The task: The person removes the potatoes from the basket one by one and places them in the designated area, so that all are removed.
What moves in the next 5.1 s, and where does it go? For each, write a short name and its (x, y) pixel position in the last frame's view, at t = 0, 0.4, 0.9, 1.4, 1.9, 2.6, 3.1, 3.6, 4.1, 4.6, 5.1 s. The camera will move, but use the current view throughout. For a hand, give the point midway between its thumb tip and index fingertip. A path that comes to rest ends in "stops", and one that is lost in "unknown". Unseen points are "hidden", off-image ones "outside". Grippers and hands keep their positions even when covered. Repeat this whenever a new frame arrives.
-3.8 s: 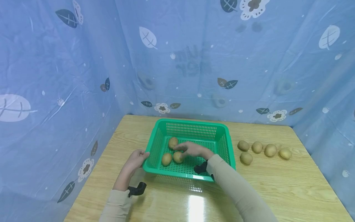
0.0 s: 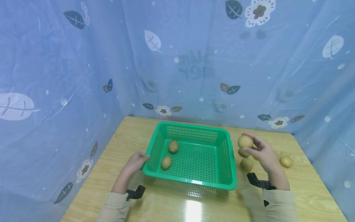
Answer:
yellow-brown potato: (245, 142) (262, 153) (262, 165) (261, 168) stops
right hand: (245, 141) (263, 151) (264, 162) (263, 165) (267, 166) (269, 152) (249, 136) (220, 127) (191, 126) (178, 133) (173, 143)

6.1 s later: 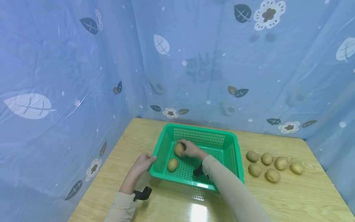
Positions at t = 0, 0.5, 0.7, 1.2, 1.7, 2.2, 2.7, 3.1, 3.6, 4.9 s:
large brown potato: (180, 149) (181, 142) (182, 138) (189, 131) (206, 131) (231, 134) (256, 147) (283, 165) hidden hidden
right hand: (178, 149) (180, 142) (181, 137) (188, 130) (207, 130) (232, 132) (259, 146) (286, 164) unknown

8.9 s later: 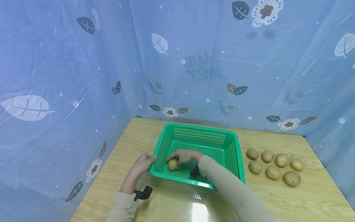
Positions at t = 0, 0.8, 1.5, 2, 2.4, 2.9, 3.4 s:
oval yellow-brown potato: (173, 164) (173, 161) (182, 144) (193, 139) (205, 136) (236, 135) (286, 150)
right hand: (171, 166) (172, 161) (180, 145) (191, 140) (204, 136) (237, 133) (285, 147)

